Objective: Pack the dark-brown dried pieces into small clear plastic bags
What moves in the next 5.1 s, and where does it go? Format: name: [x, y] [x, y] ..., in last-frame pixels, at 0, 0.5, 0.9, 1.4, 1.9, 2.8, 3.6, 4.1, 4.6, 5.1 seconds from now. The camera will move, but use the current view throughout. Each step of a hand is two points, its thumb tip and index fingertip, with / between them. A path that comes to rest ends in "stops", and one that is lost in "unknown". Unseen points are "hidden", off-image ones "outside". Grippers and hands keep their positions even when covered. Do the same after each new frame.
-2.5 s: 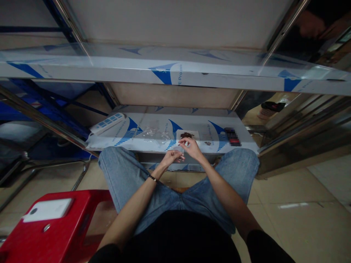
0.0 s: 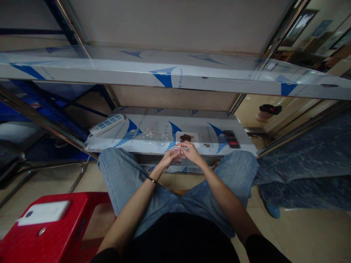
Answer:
small clear plastic bag: [178, 155] [178, 156] [175, 156] [178, 157] [177, 157] [179, 155] [178, 155] [180, 150] stops
dark-brown dried piece: hidden hidden hidden hidden [183, 142] [184, 145] [180, 150] hidden hidden hidden
right hand: [179, 147]/[176, 147] [191, 141]/[187, 138] [184, 144]/[181, 142] [184, 145]/[182, 143] [183, 145]/[182, 144] [180, 147]/[180, 147] [179, 150]/[179, 153] [182, 144]/[181, 142] [184, 141]/[185, 138] [184, 141]/[185, 138]

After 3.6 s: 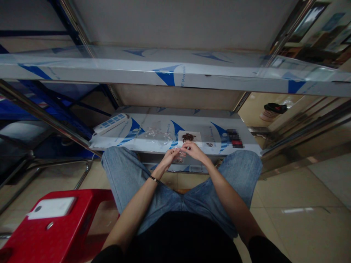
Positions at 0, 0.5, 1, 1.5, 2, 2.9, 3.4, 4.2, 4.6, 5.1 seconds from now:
small clear plastic bag: [180, 154] [182, 149] [183, 147] [184, 147] [184, 150] [180, 153] [179, 153] stops
left hand: [181, 149]/[183, 153] [185, 155]/[185, 151] [183, 155]/[187, 150] [183, 152]/[183, 153] [182, 150]/[183, 152] [177, 147]/[176, 150] [176, 146]/[176, 150] [179, 149]/[179, 153] stops
right hand: [181, 149]/[182, 152] [184, 143]/[183, 141] [187, 140]/[187, 137] [186, 140]/[188, 137] [186, 143]/[186, 146] [183, 147]/[181, 150] [183, 147]/[181, 149] [180, 148]/[181, 152] stops

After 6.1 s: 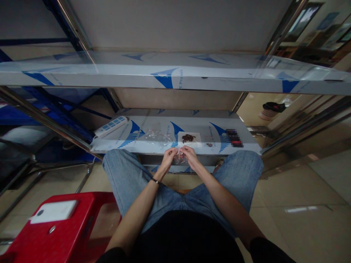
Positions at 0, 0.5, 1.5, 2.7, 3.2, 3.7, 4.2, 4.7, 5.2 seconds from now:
small clear plastic bag: [179, 156] [179, 155] [178, 155] [212, 137] [209, 140] stops
small clear plastic bag: hidden hidden hidden hidden [165, 138] [162, 138] [172, 146] [177, 150] [177, 147]
left hand: [179, 149]/[179, 154] [177, 148]/[176, 152] [177, 149]/[176, 153] [183, 156]/[183, 161] [163, 147]/[165, 139] [162, 139]/[163, 141] [168, 141]/[169, 146] [172, 142]/[172, 147] [177, 147]/[173, 142]
right hand: [180, 149]/[181, 151] [180, 149]/[183, 151] [180, 150]/[178, 152] [215, 137]/[213, 131] [213, 139]/[209, 137] [210, 140]/[207, 139] [181, 156]/[179, 153] [182, 151]/[182, 151] [185, 147]/[186, 149]

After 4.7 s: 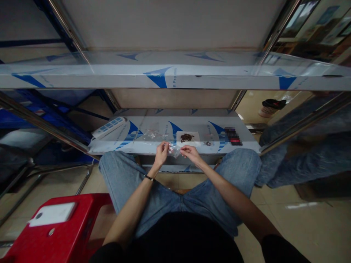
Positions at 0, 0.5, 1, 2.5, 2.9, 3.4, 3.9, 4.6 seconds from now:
small clear plastic bag: [174, 150] [175, 147] [176, 148] [180, 152] [180, 153] [181, 155] [182, 153] [177, 151]
left hand: [169, 143]/[170, 147] [175, 147]/[171, 142] [175, 146]/[170, 140] [184, 158]/[183, 145] [181, 154]/[180, 157] [179, 156]/[178, 160] [186, 159]/[185, 147] [178, 154]/[180, 149]
right hand: [180, 151]/[180, 151] [183, 147]/[184, 149] [183, 147]/[185, 149] [182, 150]/[184, 152] [181, 151]/[182, 152] [183, 155]/[184, 153] [185, 151]/[184, 149] [189, 145]/[185, 141]

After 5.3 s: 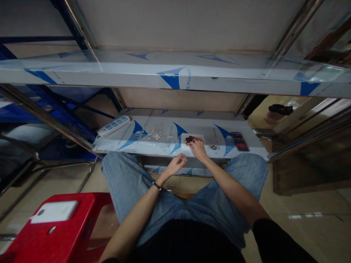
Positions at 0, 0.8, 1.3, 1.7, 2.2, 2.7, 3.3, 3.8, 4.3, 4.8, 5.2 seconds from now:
right hand: [190, 146]/[189, 145] [185, 154]/[184, 155] [189, 147]/[188, 148] [189, 147]/[186, 145] [190, 148]/[188, 145] [187, 149]/[186, 148] [186, 148]/[186, 149] [185, 150]/[183, 151] stops

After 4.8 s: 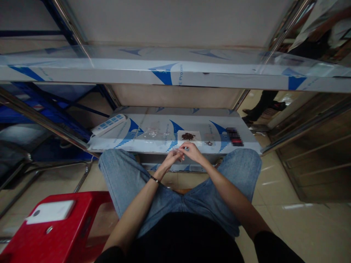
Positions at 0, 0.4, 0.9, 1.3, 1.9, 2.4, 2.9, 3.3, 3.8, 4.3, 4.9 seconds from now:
dark-brown dried piece: hidden hidden hidden hidden [190, 137] [187, 144] [183, 148] [181, 150] hidden hidden hidden
right hand: [179, 149]/[179, 151] [181, 148]/[180, 150] [192, 140]/[189, 138] [191, 140]/[189, 138] [191, 138]/[189, 138] [185, 144]/[183, 144] [181, 148]/[181, 149] [180, 151]/[180, 152] [190, 142]/[188, 136] [189, 144]/[186, 139] [189, 142]/[187, 141]

